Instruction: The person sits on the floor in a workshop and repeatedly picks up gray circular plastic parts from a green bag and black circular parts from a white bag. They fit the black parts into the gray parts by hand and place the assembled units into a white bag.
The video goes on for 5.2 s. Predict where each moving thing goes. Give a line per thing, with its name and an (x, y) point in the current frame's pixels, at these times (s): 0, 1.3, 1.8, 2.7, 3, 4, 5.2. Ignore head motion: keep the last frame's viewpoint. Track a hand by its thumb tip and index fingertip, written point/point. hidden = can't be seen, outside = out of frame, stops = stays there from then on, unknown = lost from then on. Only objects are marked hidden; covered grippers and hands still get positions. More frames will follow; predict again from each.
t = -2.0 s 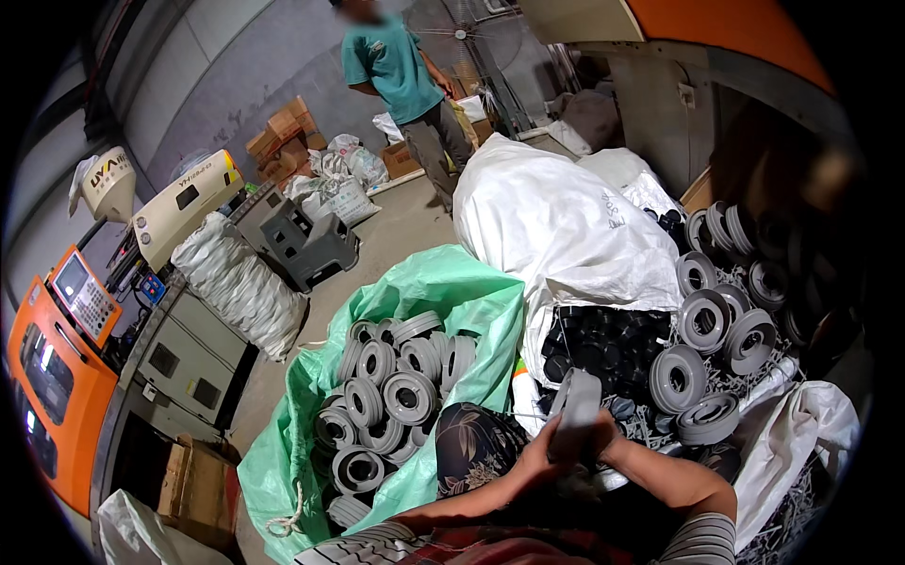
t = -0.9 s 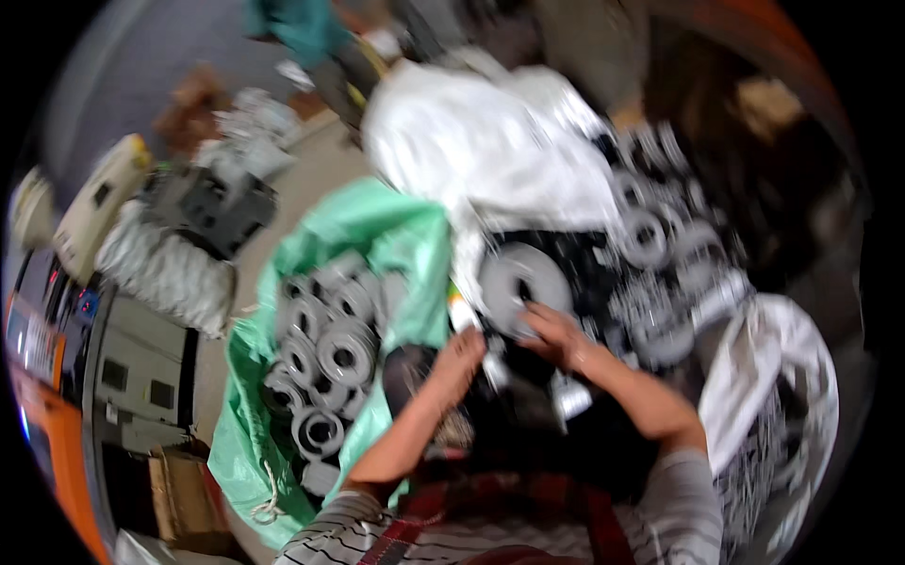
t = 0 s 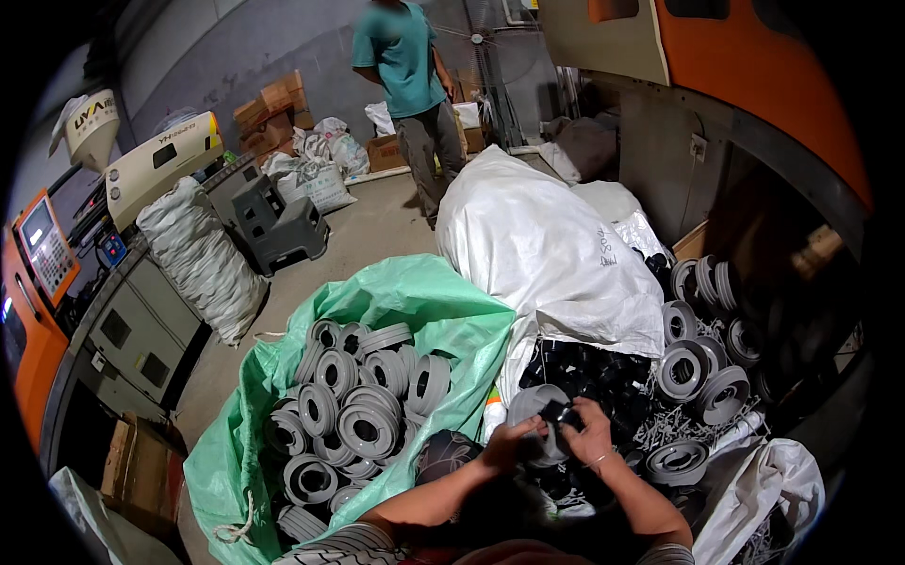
gray plastic wheel: (540, 422) (560, 424) (564, 424) (558, 430) (560, 436) (580, 437) (300, 339)
gray plastic wheel: (677, 460) (677, 460) (677, 460) (677, 460) (677, 460) (677, 460) (574, 443)
black plastic hub cap: (563, 420) hidden hidden (560, 440) (561, 441) hidden hidden
left hand: (535, 418)/(544, 423) (547, 443)/(547, 435) (551, 447)/(547, 441) (537, 444)/(536, 448) (543, 433)/(544, 449) (554, 472)/(559, 426) (515, 437)/(506, 414)
right hand: (563, 427)/(574, 410) (555, 462)/(559, 429) (551, 456)/(563, 429) (550, 454)/(567, 427) (552, 456)/(566, 428) (586, 416)/(569, 418) (612, 406)/(599, 396)

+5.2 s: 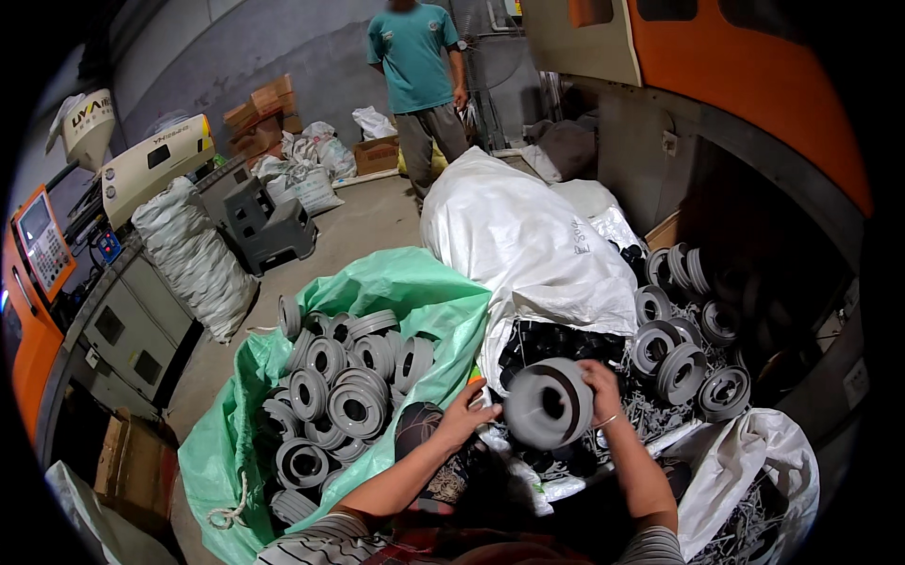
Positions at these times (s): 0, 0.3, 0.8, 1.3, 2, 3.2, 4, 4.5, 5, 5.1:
gray plastic wheel: (549, 403) (518, 428) (502, 421) (519, 424) (522, 432) (539, 407) (465, 402) (326, 338) stops
gray plastic wheel: (680, 374) (680, 374) (680, 374) (680, 374) (680, 374) (680, 374) (680, 374) (676, 385) (510, 378) (495, 380)
left hand: (495, 406)/(487, 386) (488, 407)/(506, 408) (495, 406)/(503, 409) (512, 442)/(517, 437) (512, 435)/(519, 430) (522, 462)/(529, 418) (464, 446)/(477, 425) (458, 413)/(453, 389) (510, 379)/(512, 378) (499, 385)/(505, 389)
right hand: (586, 377)/(574, 368) (553, 403)/(559, 410) (548, 442)/(565, 421) (519, 433)/(536, 410) (526, 457)/(520, 425) (552, 397)/(537, 396) (532, 404)/(531, 410) (647, 382)/(676, 376) (509, 424)/(511, 398) (512, 397)/(513, 393)

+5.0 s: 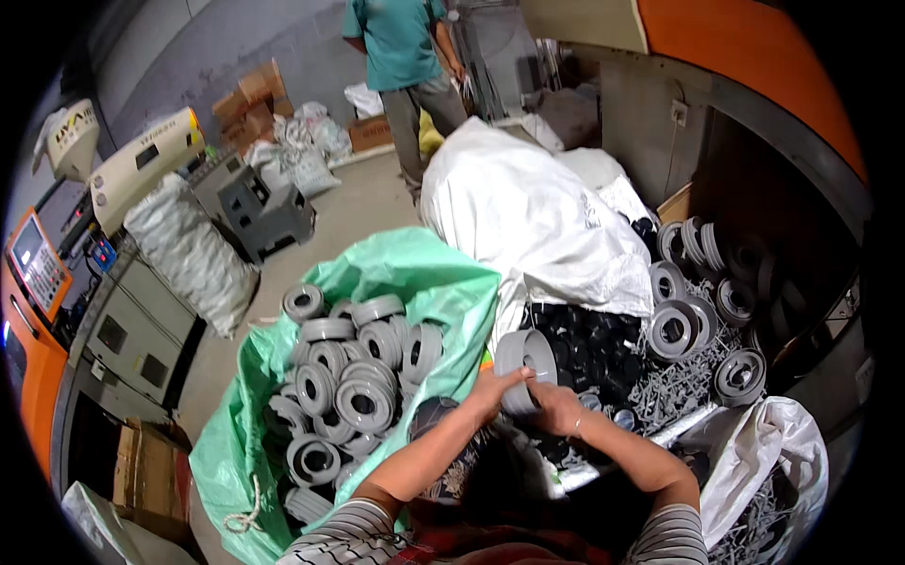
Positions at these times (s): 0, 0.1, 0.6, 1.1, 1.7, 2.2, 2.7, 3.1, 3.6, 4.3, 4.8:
gray plastic wheel: (525, 370) (507, 370) (501, 362) (541, 375) (544, 382) (577, 354) (574, 363) (567, 366) stops
left hand: (524, 370)/(526, 368) (513, 376)/(518, 380) (525, 359)/(522, 354) (538, 369)/(548, 363) (534, 387)/(542, 379) (544, 412)/(552, 368) (545, 424)/(552, 379) stops
right hand: (525, 417)/(526, 389) (526, 389)/(527, 384) (572, 361)/(567, 344) (563, 358)/(567, 354) (547, 408)/(549, 367) (583, 344)/(566, 344) (576, 360)/(560, 360) (571, 366)/(558, 369) (571, 368)/(557, 375) stops

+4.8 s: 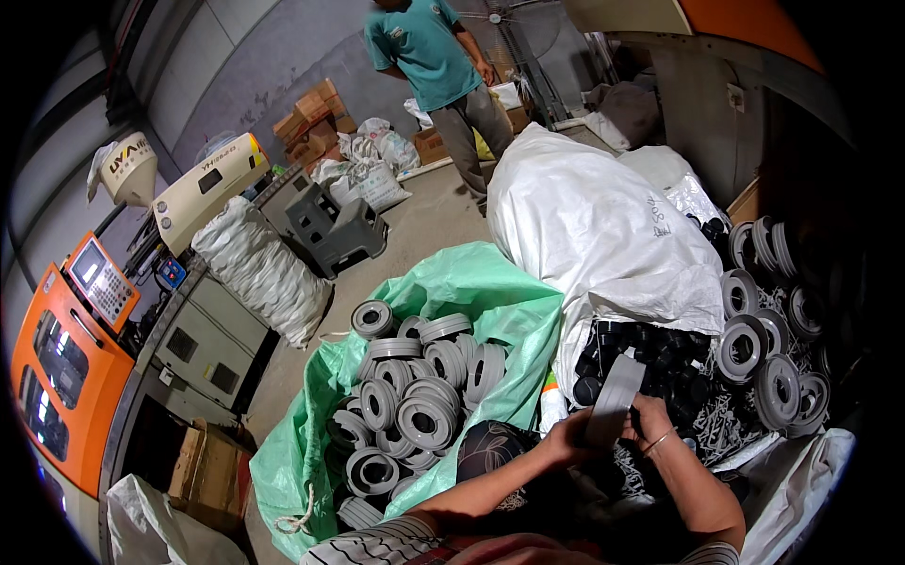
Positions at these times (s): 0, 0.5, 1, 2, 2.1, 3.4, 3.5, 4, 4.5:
left hand: (603, 457)/(606, 410) (603, 456)/(607, 412) (598, 445)/(598, 426) (600, 448)/(603, 411) (595, 438)/(599, 401) (601, 440)/(613, 407) (600, 439)/(604, 398) (607, 450)/(610, 402) (604, 452)/(601, 397)
right hand: (628, 395)/(618, 402) (628, 395)/(620, 405) (606, 413)/(617, 406) (621, 405)/(616, 405) (618, 406)/(615, 407) (616, 417)/(638, 384) (620, 406)/(632, 394) (628, 398)/(626, 401) (635, 388)/(619, 394)

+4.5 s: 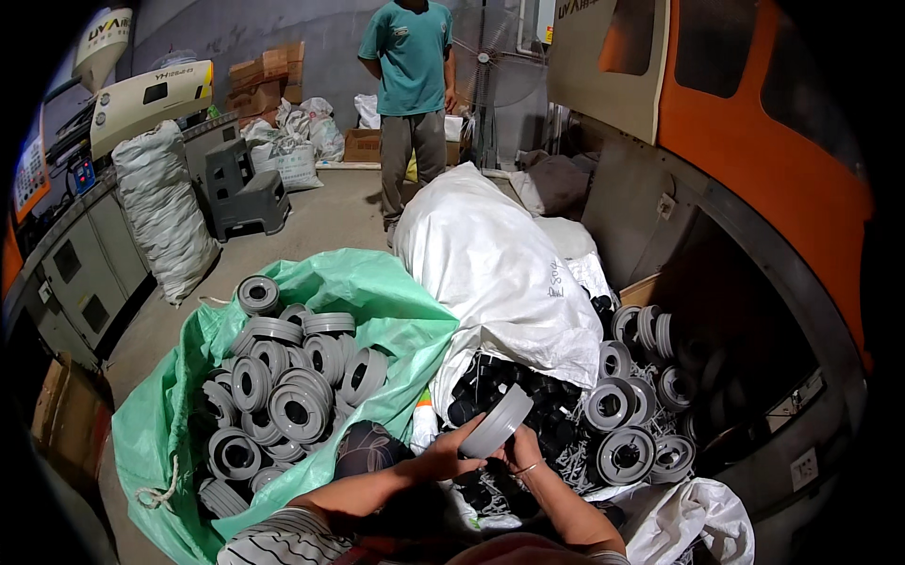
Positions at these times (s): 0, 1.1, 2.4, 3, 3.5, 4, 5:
gray plastic wheel: (496, 422) (297, 346) stops
gray plastic wheel: (625, 456) (618, 450) (460, 413) (486, 423) (482, 434) (535, 385) (457, 448)
black plastic hub cap: hidden hidden hidden (499, 420) (488, 439) (537, 377) hidden
left hand: (482, 465)/(482, 416) (460, 415)/(455, 414) (474, 418)/(469, 402) (478, 425)/(486, 419) (473, 431)/(482, 425) (335, 279)/(386, 266) (473, 446)/(473, 439)
right hand: (512, 414)/(495, 417) (586, 454)/(604, 449) (533, 438)/(545, 429) (490, 432)/(506, 409) (482, 459)/(487, 421) (567, 376)/(547, 362) (469, 442)/(467, 438)

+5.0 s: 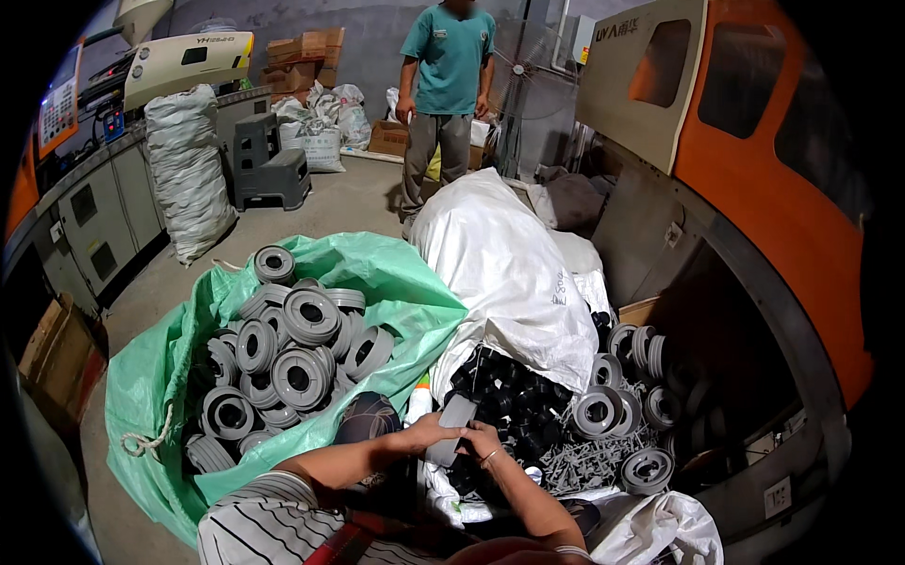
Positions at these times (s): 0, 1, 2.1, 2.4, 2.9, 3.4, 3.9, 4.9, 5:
gray plastic wheel: (450, 429) (461, 418) (552, 393) (543, 393) (574, 391) (566, 390) (515, 403) (490, 406) (498, 400)
black plastic hub cap: hidden hidden hidden hidden hidden hidden (517, 400) (494, 406) hidden
left hand: (466, 428)/(466, 424) (457, 461)/(462, 440) (267, 198)/(294, 194) (236, 210)/(266, 207) (407, 226)/(439, 242) (497, 323)/(505, 348) (510, 400)/(511, 396) (491, 413)/(485, 405) (496, 433)/(488, 410)
right hand: (461, 428)/(459, 425) (463, 424)/(463, 411) (573, 386)/(560, 378) (565, 389)/(548, 380) (594, 387)/(577, 374) (584, 383)/(567, 372) (504, 404)/(524, 391) (491, 399)/(494, 401) (504, 396)/(483, 405)

